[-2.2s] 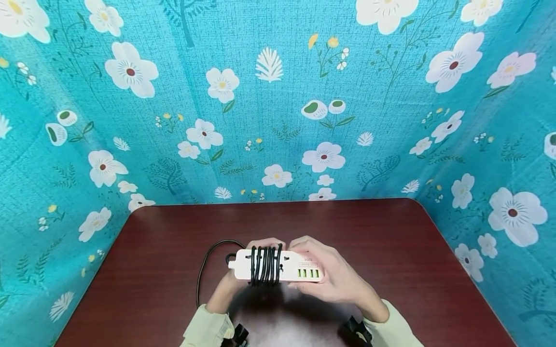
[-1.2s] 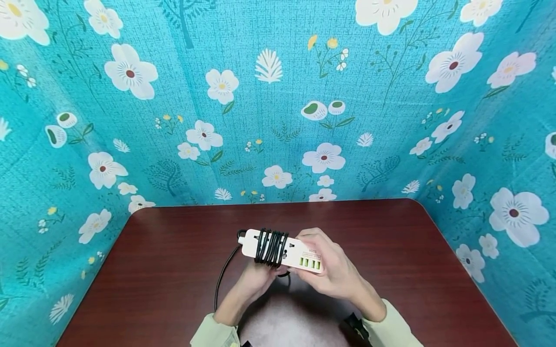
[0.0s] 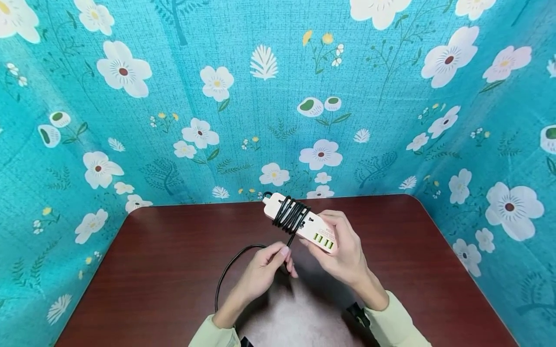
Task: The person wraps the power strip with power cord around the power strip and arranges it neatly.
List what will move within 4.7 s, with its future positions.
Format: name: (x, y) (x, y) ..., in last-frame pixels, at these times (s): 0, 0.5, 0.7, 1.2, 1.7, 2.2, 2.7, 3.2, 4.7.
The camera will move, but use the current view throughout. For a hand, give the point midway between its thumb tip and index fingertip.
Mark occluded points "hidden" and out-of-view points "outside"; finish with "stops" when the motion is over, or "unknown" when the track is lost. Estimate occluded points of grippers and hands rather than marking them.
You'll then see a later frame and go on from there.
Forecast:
white power strip with black cord: (301, 222) (300, 222) (299, 222) (319, 208) (325, 206) (321, 209) (311, 218) (299, 234) (273, 282)
left hand: (293, 258) (293, 261) (292, 261) (286, 260) (275, 254) (280, 252) (279, 244) (283, 236) (274, 239)
right hand: (316, 233) (317, 230) (319, 229) (338, 218) (345, 215) (340, 219) (330, 226) (315, 241) (293, 283)

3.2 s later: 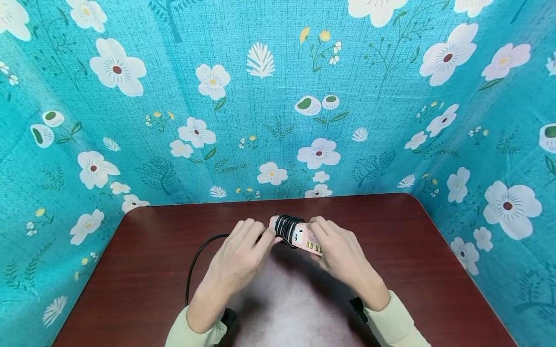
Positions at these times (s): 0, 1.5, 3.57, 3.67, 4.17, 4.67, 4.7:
white power strip with black cord: (296, 234) (270, 283) (284, 246) (283, 245) (282, 239) (301, 221) (301, 221)
left hand: (280, 237) (272, 239) (282, 254) (285, 253) (292, 254) stops
right hand: (313, 241) (291, 284) (301, 253) (301, 252) (300, 247) (318, 230) (318, 229)

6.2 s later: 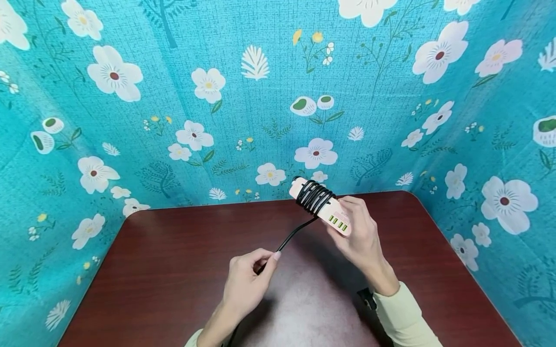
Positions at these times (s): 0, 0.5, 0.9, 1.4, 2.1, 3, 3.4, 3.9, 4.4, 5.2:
white power strip with black cord: (321, 204) (318, 206) (309, 210) (297, 229) (286, 245) (278, 264) (274, 271) (271, 273) (269, 274) (274, 273)
left hand: (284, 260) (279, 262) (282, 251) (279, 241) (274, 232) (275, 230) (272, 230) (268, 230) (269, 227) (279, 229)
right hand: (340, 213) (338, 214) (329, 219) (314, 235) (305, 249) (291, 265) (287, 270) (287, 272) (286, 271) (292, 273)

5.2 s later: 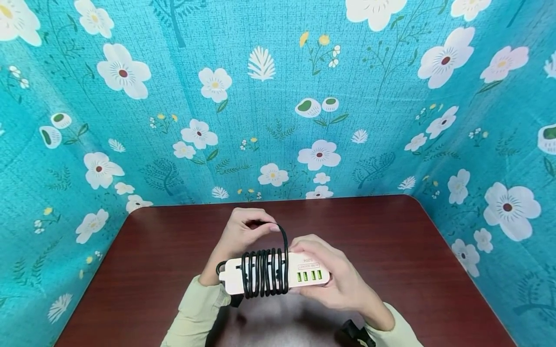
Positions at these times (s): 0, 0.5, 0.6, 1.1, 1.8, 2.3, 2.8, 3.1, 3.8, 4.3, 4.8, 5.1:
white power strip with black cord: (276, 272) (288, 254) (291, 250) (294, 237) (310, 216) (316, 210) (312, 212) (315, 212) (318, 205) (316, 208) (308, 215) (304, 220)
left hand: (281, 229) (292, 239) unknown
right hand: (294, 272) (307, 257) (309, 252) (311, 241) (328, 223) (335, 218) (330, 219) (333, 217) (338, 213) (335, 215) (328, 222) (321, 226)

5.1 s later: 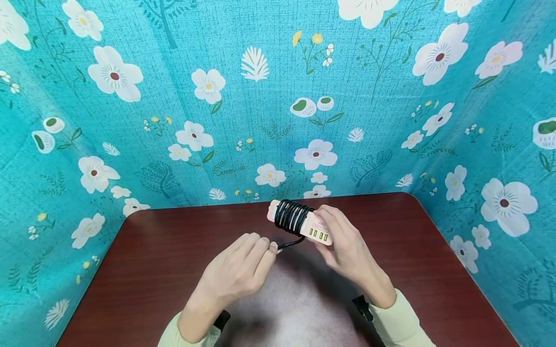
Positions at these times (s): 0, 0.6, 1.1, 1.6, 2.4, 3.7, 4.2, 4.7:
white power strip with black cord: (300, 221) (290, 234) (281, 247) (272, 261) (266, 272) (273, 246) (276, 239) (292, 223)
left hand: (275, 247) (274, 235) (267, 228) (269, 238) (269, 240) unknown
right hand: (318, 226) (308, 237) (297, 249) (290, 261) (283, 270) (293, 250) (296, 242) (310, 229)

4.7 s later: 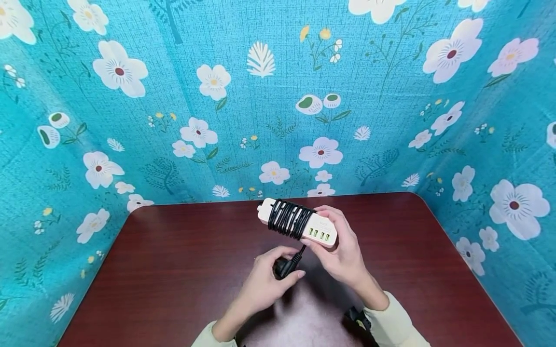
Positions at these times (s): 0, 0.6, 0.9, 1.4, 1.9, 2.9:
white power strip with black cord: (297, 223) (294, 231) (290, 236) (287, 248) (285, 258) (290, 255)
left hand: (307, 264) (294, 274) (290, 273) (284, 268) (282, 274) (285, 279)
right hand: (315, 229) (310, 236) (305, 239) (302, 251) (304, 263) (311, 260)

